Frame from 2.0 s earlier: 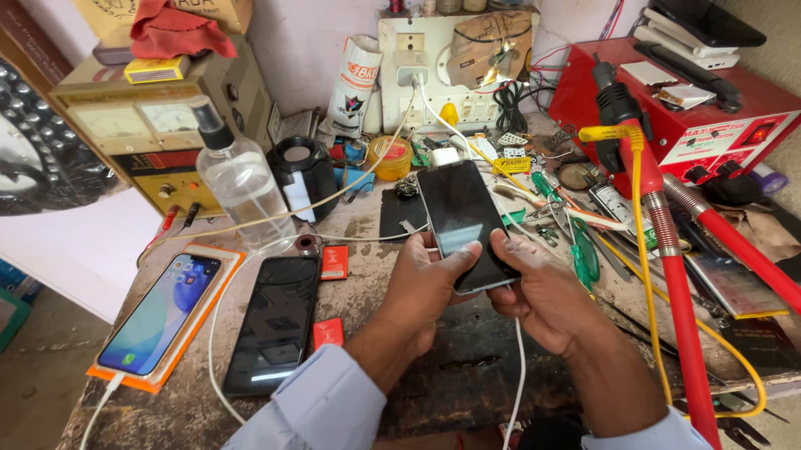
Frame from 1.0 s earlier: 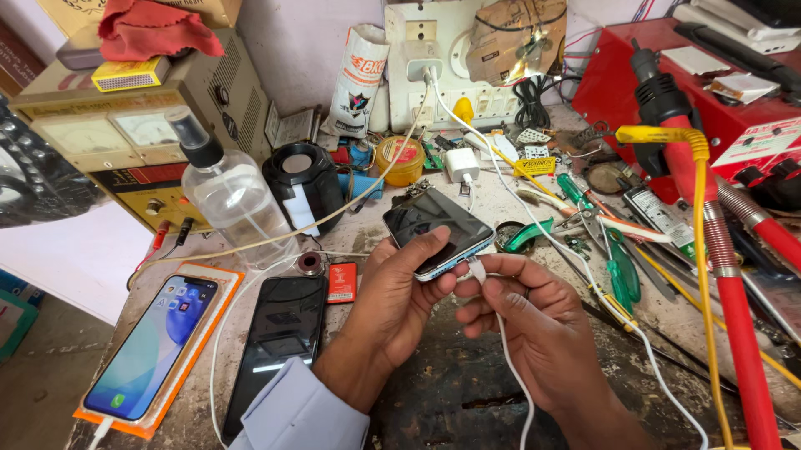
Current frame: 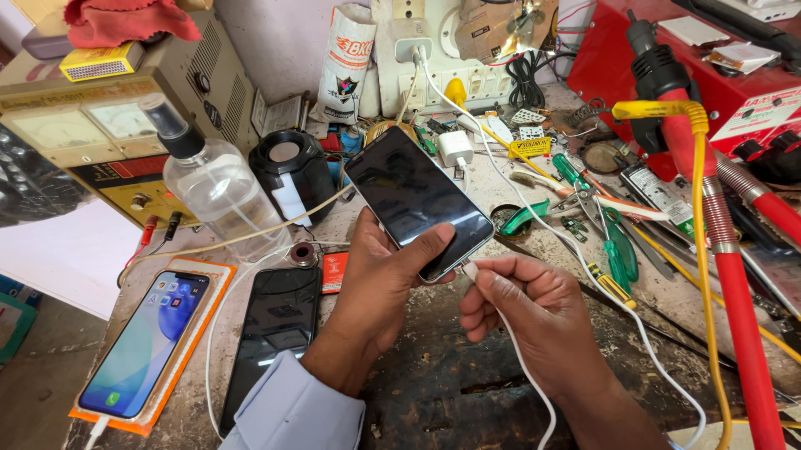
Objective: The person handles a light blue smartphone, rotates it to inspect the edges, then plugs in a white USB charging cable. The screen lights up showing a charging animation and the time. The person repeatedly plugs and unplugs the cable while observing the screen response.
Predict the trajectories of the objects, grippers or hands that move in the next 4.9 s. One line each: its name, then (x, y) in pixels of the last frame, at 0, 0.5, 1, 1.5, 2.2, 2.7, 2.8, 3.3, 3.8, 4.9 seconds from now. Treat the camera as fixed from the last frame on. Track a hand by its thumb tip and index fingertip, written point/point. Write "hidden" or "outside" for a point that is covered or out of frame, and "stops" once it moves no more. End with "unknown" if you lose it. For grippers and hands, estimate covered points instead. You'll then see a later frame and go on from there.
light blue smartphone: (418, 204) (414, 192) (421, 188) (428, 211) (440, 225) (436, 225) (433, 224) (422, 216) (409, 209) (432, 247)
white USB charging cable: (517, 350) (523, 361) (522, 363) (545, 414) (535, 416) (515, 306) (515, 307) (508, 307) (494, 285) (547, 316)
left hand: (445, 228)/(419, 199) (453, 231)/(415, 197) (459, 238)/(424, 196) (453, 229)/(431, 199) (443, 225)/(447, 228) (446, 229)/(438, 224) (449, 230)/(436, 221) (452, 230)/(421, 208) (452, 243)/(452, 207) (398, 219)/(449, 226)
right hand: (487, 276)/(470, 274) (489, 273)/(473, 270) (491, 278)/(474, 275) (484, 286)/(479, 269) (477, 295)/(484, 267) (482, 282)/(490, 262) (482, 279)/(490, 263) (480, 278)/(491, 267) (485, 297)/(485, 272) (486, 302)/(491, 254)

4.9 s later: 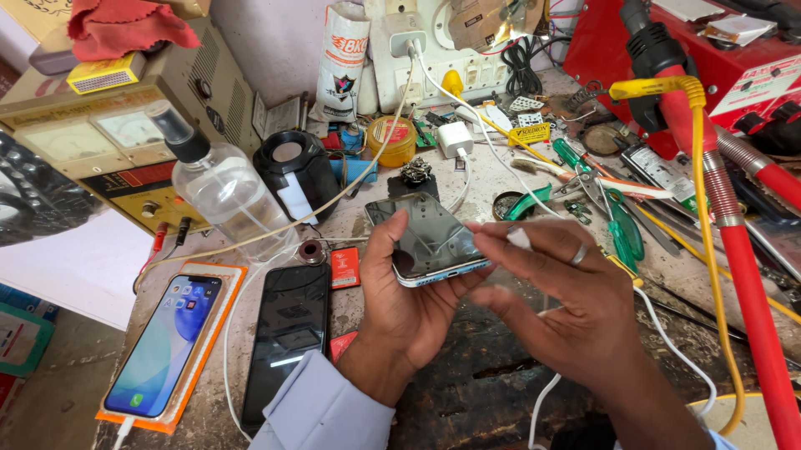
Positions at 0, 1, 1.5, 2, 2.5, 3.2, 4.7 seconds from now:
light blue smartphone: (429, 238) (459, 243) (504, 260) (511, 286) (511, 299) (511, 297) (531, 311)
white USB charging cable: (546, 300) (538, 380) (556, 385) (583, 295) (577, 304) (582, 305) (592, 311)
left hand: (393, 211)/(445, 215) (404, 207)/(483, 233) (511, 278)/(505, 232) (517, 310)/(500, 272) (530, 315)/(509, 285) (529, 315)/(511, 279) (541, 335)/(513, 295)
right hand: (485, 290)/(486, 241) (485, 273)/(484, 242) (509, 271)/(520, 236) (530, 306)/(540, 269) (528, 310)/(534, 284) (538, 304)/(543, 272) (545, 318)/(551, 291)

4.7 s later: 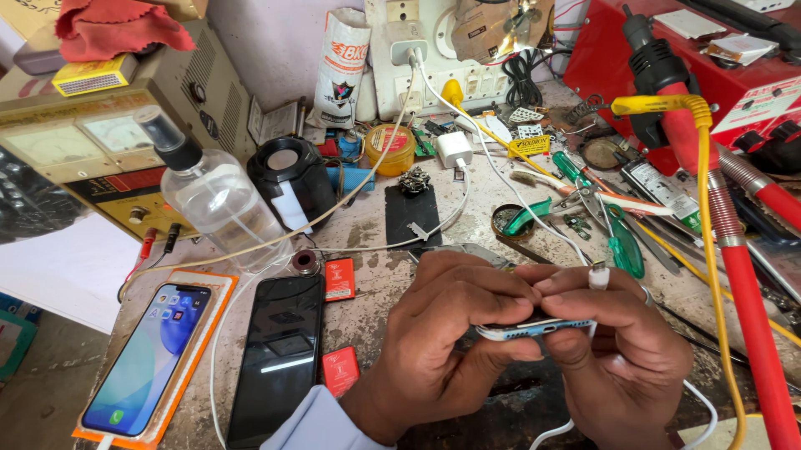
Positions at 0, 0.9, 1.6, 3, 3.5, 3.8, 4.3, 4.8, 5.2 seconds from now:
light blue smartphone: (532, 328) (531, 278) (507, 293) (498, 285) (510, 297) (453, 278) (444, 272) (441, 270) (474, 252)
white USB charging cable: (592, 329) (557, 382) (544, 420) (603, 320) (562, 442) (535, 309) (541, 317) (591, 351) (588, 407)
left hand: (542, 353)/(514, 312) (516, 295)/(510, 249) (519, 307)/(498, 279) (500, 298)/(491, 278) (500, 310)/(502, 292) (500, 316)/(512, 298) (524, 321)/(521, 309) (522, 321)/(522, 312) (532, 355)/(537, 364)
right hand: (545, 334)/(551, 307) (556, 292)/(559, 263) (532, 299)/(532, 264) (576, 310)/(584, 273) (552, 314)/(546, 292) (552, 319)/(557, 297) (556, 328)/(562, 304) (546, 330)/(552, 310) (593, 288)/(556, 291)

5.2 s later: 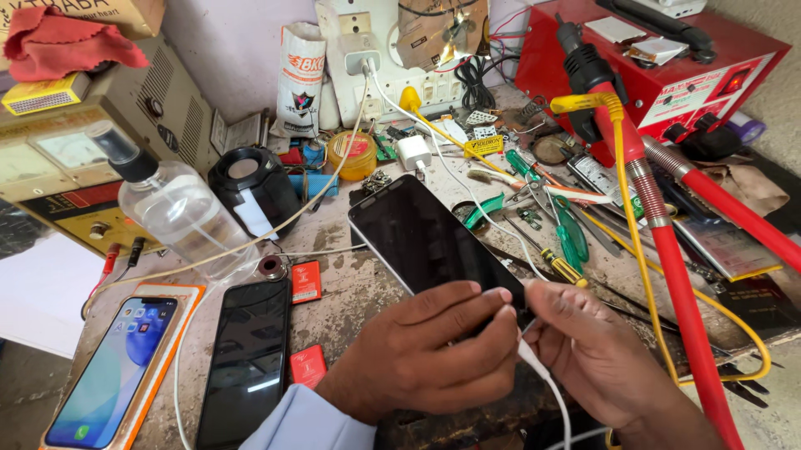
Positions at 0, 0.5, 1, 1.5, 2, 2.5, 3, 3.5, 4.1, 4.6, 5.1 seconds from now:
light blue smartphone: (438, 250) (467, 227) (442, 226) (440, 234) (418, 255) (423, 257) (433, 257) (412, 283) (446, 243) (410, 231) (411, 228)
white USB charging cable: (553, 390) (513, 352) (478, 373) (474, 373) (469, 387) (468, 390) (475, 391) (477, 401) (500, 379) (501, 350) (488, 314)
left hand: (493, 343)/(497, 350) (403, 231)/(406, 204) (454, 274)/(444, 222) (454, 280)/(444, 236) (415, 255)/(426, 260) (448, 266)/(414, 235) (447, 275)/(411, 238) (397, 241)/(399, 242) (482, 290)/(491, 289) (454, 267)/(452, 267) (475, 301)/(468, 285)
right hand: (551, 277)/(519, 283) (529, 253)/(502, 261) (482, 289)/(465, 277) (474, 299)/(460, 287) (463, 324)/(446, 303) (464, 328)/(449, 307) (472, 324)/(460, 310) (461, 354)/(450, 329) (505, 297)/(482, 294) (524, 308)/(479, 321) (482, 315)/(483, 311)

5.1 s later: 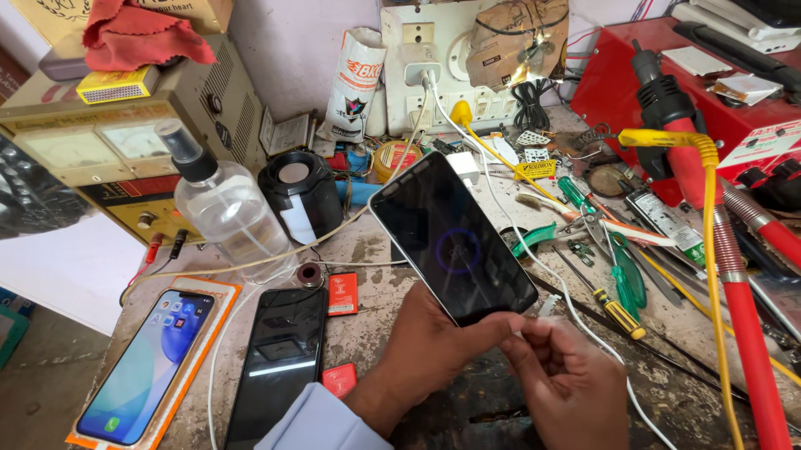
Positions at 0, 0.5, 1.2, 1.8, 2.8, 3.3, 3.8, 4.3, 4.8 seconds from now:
light blue smartphone: (452, 243) (450, 247) (448, 244) (448, 248) (450, 246) (455, 254) (450, 252) (517, 307) (518, 317)
white USB charging cable: (519, 336) (549, 364) (547, 369) (542, 371) (546, 362) (537, 361) (558, 336) (605, 354) (606, 355)
left hand: (512, 324)/(505, 306) (516, 328)/(510, 295) (512, 334)/(506, 288) (517, 339)/(515, 296) (520, 333)/(505, 295) (518, 329)/(507, 296) (493, 295)/(495, 294) (447, 271)/(499, 348) (538, 351)/(518, 290)
right hand: (512, 337)/(514, 333) (519, 335)/(532, 322) (515, 338)/(529, 327) (519, 345)/(527, 329) (521, 345)/(529, 328) (519, 338)/(531, 336) (523, 331)/(544, 297) (541, 324)/(551, 292) (542, 327)/(554, 297)

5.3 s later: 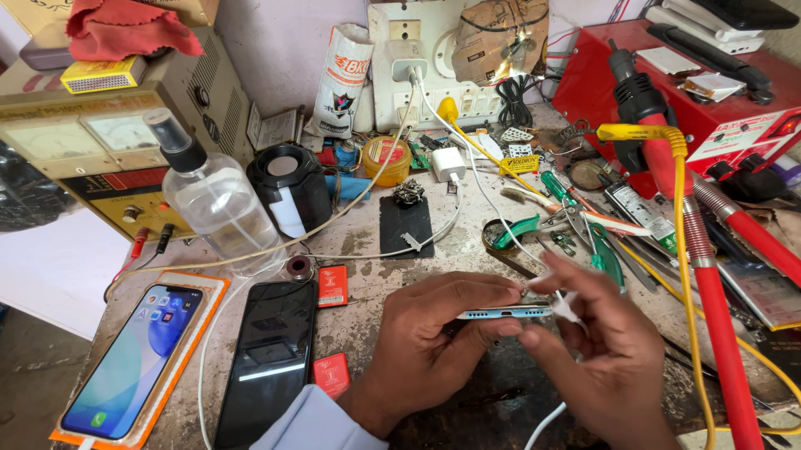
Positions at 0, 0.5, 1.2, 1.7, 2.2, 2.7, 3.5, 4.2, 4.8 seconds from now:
light blue smartphone: (503, 311) (501, 312) (443, 271) (443, 269) (485, 241) (459, 265) (456, 270) (432, 238) (436, 246)
white USB charging cable: (577, 320) (608, 371) (533, 329) (577, 361) (569, 395) (512, 399) (495, 403) (513, 320) (527, 328)
left hand: (508, 324)/(510, 297) (493, 318)/(509, 295) (512, 335)/(524, 302) (514, 330)/(525, 302) (522, 342)/(550, 320) (391, 241)/(480, 246) (371, 243)/(464, 234) (499, 301)/(486, 271) (488, 293)/(476, 265)
right hand: (533, 333)/(553, 271) (553, 334)/(558, 317) (545, 341)/(553, 325) (539, 344)/(545, 327) (576, 297)/(552, 300) (526, 315)/(498, 312) (518, 327)/(484, 318) (502, 323)/(512, 312) (506, 320)/(522, 306)

